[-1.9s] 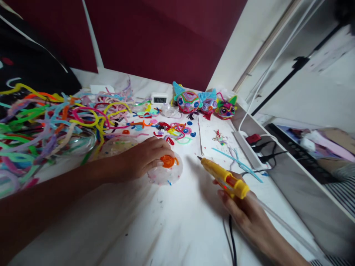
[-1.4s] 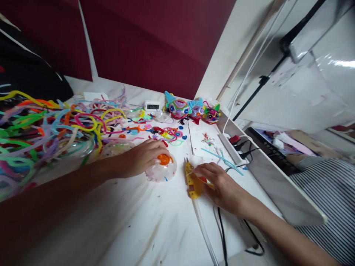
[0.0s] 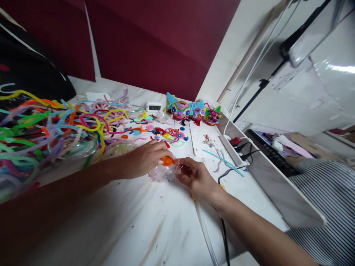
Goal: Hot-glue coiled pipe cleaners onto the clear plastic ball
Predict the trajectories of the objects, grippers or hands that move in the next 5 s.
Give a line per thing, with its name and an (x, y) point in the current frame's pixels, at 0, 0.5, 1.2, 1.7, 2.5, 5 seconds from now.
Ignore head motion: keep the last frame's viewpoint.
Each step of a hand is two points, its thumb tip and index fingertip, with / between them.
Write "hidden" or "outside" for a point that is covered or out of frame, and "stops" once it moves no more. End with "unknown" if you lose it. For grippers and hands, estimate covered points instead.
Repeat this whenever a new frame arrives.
left hand: (161, 159)/(173, 161) (163, 159)/(172, 163) (162, 161)/(170, 165) (153, 170)/(170, 164) (159, 177)/(171, 160) (169, 183)/(178, 158)
right hand: (178, 177)/(173, 168) (172, 185)/(167, 172) (196, 192)/(188, 183) (224, 225)/(215, 216) (232, 220)/(221, 216) (221, 220)/(213, 216)

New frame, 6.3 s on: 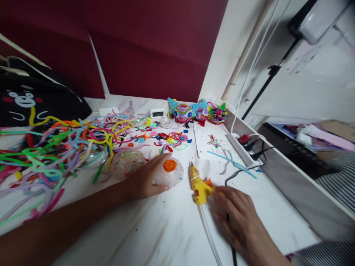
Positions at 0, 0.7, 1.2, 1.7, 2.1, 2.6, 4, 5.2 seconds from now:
yellow hot glue gun: (201, 188) (202, 183) (201, 179) stops
red pipe cleaner: (162, 136) (162, 136) (162, 136) (161, 137) (162, 131) (169, 154) (165, 159) (175, 162)
left hand: (165, 186)/(170, 155) (170, 185)/(167, 149) (164, 184)/(170, 165) (169, 199)/(166, 204) (167, 198)/(171, 201) (162, 152)/(167, 153) (152, 151)/(144, 156) (162, 167)/(165, 170)
right hand: (220, 210)/(211, 195) (213, 184)/(204, 178) (203, 162)/(197, 161) (162, 143)/(160, 137) (158, 134)/(159, 129) (166, 154)/(170, 156) (172, 164)/(176, 159) (186, 156)/(188, 164)

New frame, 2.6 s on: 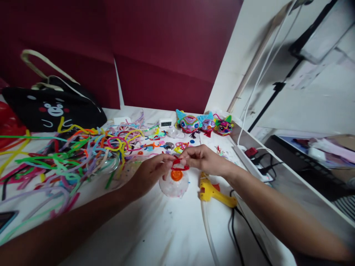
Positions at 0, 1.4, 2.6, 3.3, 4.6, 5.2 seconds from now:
red pipe cleaner: (179, 163) (176, 170) (185, 173) (184, 170) (190, 172) (193, 172)
left hand: (173, 162)/(176, 162) (165, 161)/(155, 165) (173, 177)/(174, 180) (171, 169)/(172, 171) (178, 174)/(176, 183) (186, 179)/(174, 188)
right hand: (178, 165)/(180, 166) (183, 174)/(186, 170) (196, 167)/(197, 175) (199, 168)/(196, 175) (206, 168)/(199, 171) (211, 166)/(207, 172)

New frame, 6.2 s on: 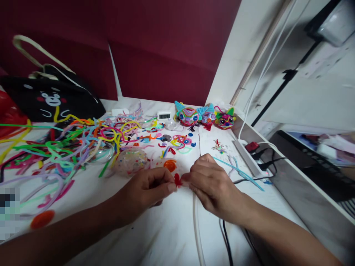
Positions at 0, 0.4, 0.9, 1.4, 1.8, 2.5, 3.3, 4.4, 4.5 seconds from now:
red pipe cleaner: (178, 180) (180, 179) (192, 154) (186, 163) (182, 167) (174, 188) (173, 186) (172, 174) (173, 171)
short red pipe cleaner piece: hidden hidden (157, 152) (142, 166) (147, 177) hidden hidden hidden hidden
left hand: (179, 187)/(168, 195) (180, 185)/(168, 192) (153, 152)/(158, 153) (145, 156)/(150, 155) (157, 162)/(160, 162) (170, 188)/(170, 196) (170, 185)/(171, 194) (159, 172)/(168, 173) (161, 172)/(170, 172)
right hand: (188, 181)/(181, 186) (197, 172)/(187, 179) (196, 155)/(196, 163) (189, 167)/(187, 168) (184, 171)/(184, 171) (176, 190)/(176, 197) (177, 187)/(176, 196) (186, 179)/(181, 185) (186, 177)/(182, 184)

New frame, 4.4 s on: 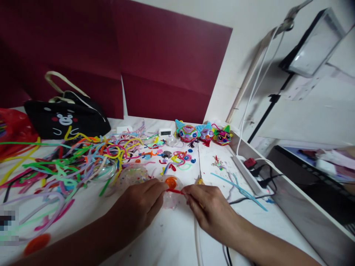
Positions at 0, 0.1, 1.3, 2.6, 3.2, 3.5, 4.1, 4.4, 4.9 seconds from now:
red pipe cleaner: (175, 191) (176, 189) (178, 183) (179, 178) (180, 183) (184, 185) stops
left hand: (163, 190)/(171, 190) (164, 190)/(173, 190) (162, 189)/(170, 183) (162, 185)/(164, 184) (161, 190)/(162, 197) (165, 198)/(166, 204) (162, 204)/(165, 207) (160, 199)/(165, 205) (161, 189)/(164, 190)
right hand: (188, 197)/(183, 204) (188, 194)/(184, 202) (194, 187)/(191, 191) (198, 184)/(193, 182) (197, 183)/(194, 183) (202, 179)/(198, 183) (204, 179)/(198, 181) (203, 176)/(199, 179) (203, 170)/(203, 180)

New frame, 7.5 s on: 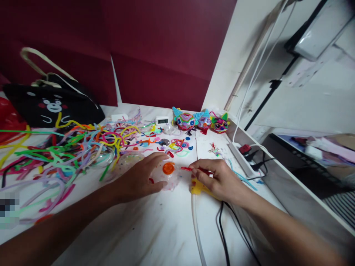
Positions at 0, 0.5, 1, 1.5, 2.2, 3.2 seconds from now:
yellow hot glue gun: (199, 185) (199, 185) (199, 185) (201, 185) (199, 183) (211, 164)
red pipe cleaner: (191, 169) (216, 179) (222, 175) (212, 177) stops
left hand: (163, 181)/(169, 158) (162, 185)/(169, 159) (168, 186)/(170, 161) (171, 178)/(169, 164) (170, 175)/(170, 167) (170, 175)/(169, 167)
right hand: (195, 174)/(191, 181) (221, 181)/(213, 182) (225, 177)/(218, 175) (213, 195)/(206, 183) (214, 197)/(202, 177) (211, 179)/(208, 171)

